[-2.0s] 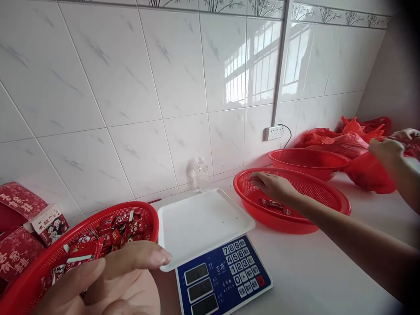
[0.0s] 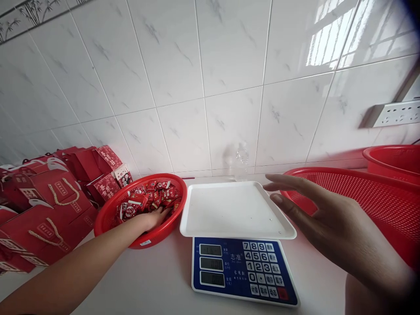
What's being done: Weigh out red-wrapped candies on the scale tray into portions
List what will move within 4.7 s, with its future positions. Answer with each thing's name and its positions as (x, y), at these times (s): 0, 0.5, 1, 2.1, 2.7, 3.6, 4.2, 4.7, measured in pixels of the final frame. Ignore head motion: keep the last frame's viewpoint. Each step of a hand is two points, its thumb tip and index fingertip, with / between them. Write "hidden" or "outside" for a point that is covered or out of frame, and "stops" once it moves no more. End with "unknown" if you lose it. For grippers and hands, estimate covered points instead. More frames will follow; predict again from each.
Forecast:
square red candy packet with gold print: hidden hidden (152, 205) (211, 178) (193, 183) (202, 192) (218, 201) (219, 202)
red candy with white floral pattern: hidden hidden hidden (228, 198) (227, 195) (235, 195) stops
left hand: (170, 207)/(166, 207) (172, 212)/(168, 217) (150, 214)/(157, 204) (221, 180)/(212, 170) (189, 176)/(190, 177) (198, 178)/(206, 186) (224, 203)/(212, 178) (225, 204)/(220, 188)
right hand: (273, 196)/(265, 180) (275, 201)/(265, 182) (279, 204)/(267, 183) (222, 204)/(222, 210) (228, 201)/(231, 206) (236, 197)/(231, 193) (227, 197)/(229, 206) (231, 193)/(228, 197)

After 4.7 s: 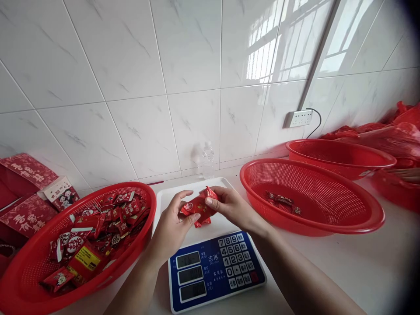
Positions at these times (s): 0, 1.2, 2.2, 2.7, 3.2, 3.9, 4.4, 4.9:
small red candy with yellow lettering: (204, 220) (206, 207) (208, 219) stops
square red candy packet with gold print: (193, 208) (184, 205) (190, 207) (185, 211) stops
left hand: (199, 209)/(192, 192) (186, 221)/(194, 212) (189, 219)/(196, 204) (121, 251)/(125, 249) (128, 235)/(121, 235) (115, 267)/(129, 251) (119, 264)/(134, 243) (126, 256)/(132, 246)
right hand: (205, 197)/(201, 201) (208, 210)/(200, 206) (208, 210)/(199, 203) (213, 205)/(205, 197) (212, 206)/(205, 198) stops

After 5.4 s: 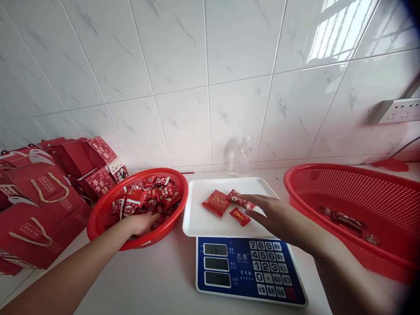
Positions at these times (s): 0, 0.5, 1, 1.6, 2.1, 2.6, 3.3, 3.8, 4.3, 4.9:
maroon candy packet with cartoon figures: hidden hidden hidden (158, 210) (184, 184) (206, 190) (222, 210) (232, 222) (224, 207) (212, 184)
red candy packet with white emblem: hidden hidden hidden (150, 198) (165, 178) (199, 176) (222, 202) (228, 204) (235, 205) (234, 208)
dark brown wrapped candy: hidden hidden hidden hidden hidden (271, 172) (250, 193) (257, 191) (254, 191) hidden
left hand: (156, 234)/(162, 223) (152, 239)/(158, 229) (166, 223)/(169, 223) (156, 206)/(156, 200) (176, 182)/(167, 174) (206, 180)/(196, 174) (230, 202)/(231, 199) (239, 229)/(242, 222) (249, 234)/(254, 219) (209, 182)/(216, 179)
right hand: (245, 208)/(234, 196) (245, 209)/(235, 197) (246, 208)/(235, 197) (247, 208)/(236, 196) (239, 206)/(229, 193) (280, 175)/(273, 168) (260, 193)/(251, 193) (265, 192)/(254, 189) (263, 193)/(252, 190) (247, 199)/(241, 183)

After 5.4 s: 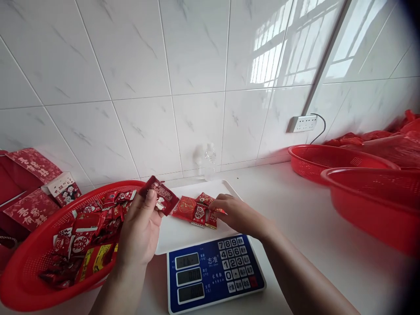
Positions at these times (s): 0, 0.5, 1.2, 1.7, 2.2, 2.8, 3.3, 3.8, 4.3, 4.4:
maroon candy packet with cartoon figures: (159, 196) (175, 203) (177, 204) (175, 205) (158, 201) (151, 204) (164, 204) (182, 205) (203, 207) (204, 207)
left hand: (155, 188)/(160, 186) (177, 197)/(178, 189) (176, 198)/(178, 190) (175, 198)/(176, 186) (153, 194)/(156, 186) (145, 198)/(150, 183) (162, 200)/(165, 186) (186, 205)/(186, 188) (187, 207)/(183, 186) (185, 206)/(183, 187)
right hand: (216, 212)/(208, 215) (222, 202)/(216, 195) (219, 197)/(209, 198) (261, 178)/(261, 165) (186, 235)/(180, 205) (178, 212)/(179, 205) (243, 174)/(244, 175) (240, 189)/(236, 175) (202, 199)/(200, 200) (205, 199)/(201, 197)

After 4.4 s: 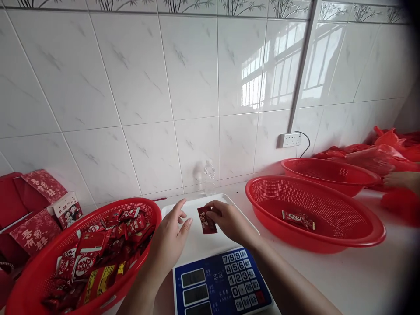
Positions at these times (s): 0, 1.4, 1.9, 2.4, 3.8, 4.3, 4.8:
maroon candy packet with white emblem: hidden hidden hidden hidden (112, 239) (157, 227) (211, 233)
red and gold candy packet: hidden hidden hidden hidden hidden (168, 198) (220, 197)
oblong dark red candy: hidden hidden hidden hidden hidden (152, 199) (207, 200)
left hand: (191, 218)/(187, 201) (141, 261)/(140, 255) (144, 253)/(145, 240) (145, 252)/(145, 241) (117, 222)/(115, 223) (156, 212)/(156, 209) (209, 212)/(208, 206)
right hand: (208, 212)/(204, 210) (220, 210)/(216, 201) (219, 212)/(214, 203) (219, 214)/(213, 205) (219, 213)/(213, 203) (217, 211)/(210, 202) (214, 204)/(210, 194)

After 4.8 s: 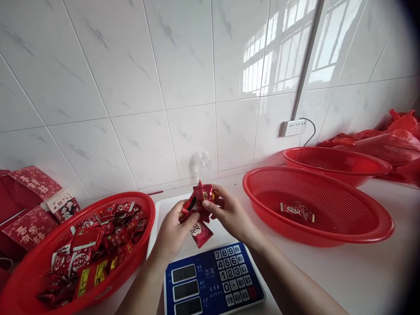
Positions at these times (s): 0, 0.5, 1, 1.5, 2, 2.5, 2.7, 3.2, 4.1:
maroon candy packet with white emblem: (200, 232) (188, 229) (188, 229) (188, 229) (188, 229) (188, 229) hidden hidden (183, 224)
red and gold candy packet: (209, 194) (217, 192) (216, 216) (218, 221) (218, 221) (218, 221) (218, 221) (219, 221) (208, 209)
small red candy with yellow lettering: hidden hidden (180, 215) (192, 222) (204, 237) (200, 240) (200, 240) (200, 240) (198, 234)
oblong dark red candy: (196, 197) (219, 181) (216, 204) (222, 199) (220, 198) (202, 225) (202, 225) (202, 223) (198, 219)
left hand: (198, 209)/(199, 202) (181, 210)/(179, 204) (183, 217)/(184, 201) (198, 224)/(200, 217) (203, 231)/(208, 228) (182, 212)/(185, 204) (200, 231)/(204, 222) (197, 236)/(204, 220) (191, 229)/(191, 226)
right hand: (203, 201)/(201, 190) (221, 189)/(219, 178) (218, 207)/(215, 203) (223, 199)/(226, 204) (219, 199)/(217, 198) (216, 205)/(210, 192) (220, 200)/(214, 189) (219, 219)/(213, 213) (211, 225)/(211, 227)

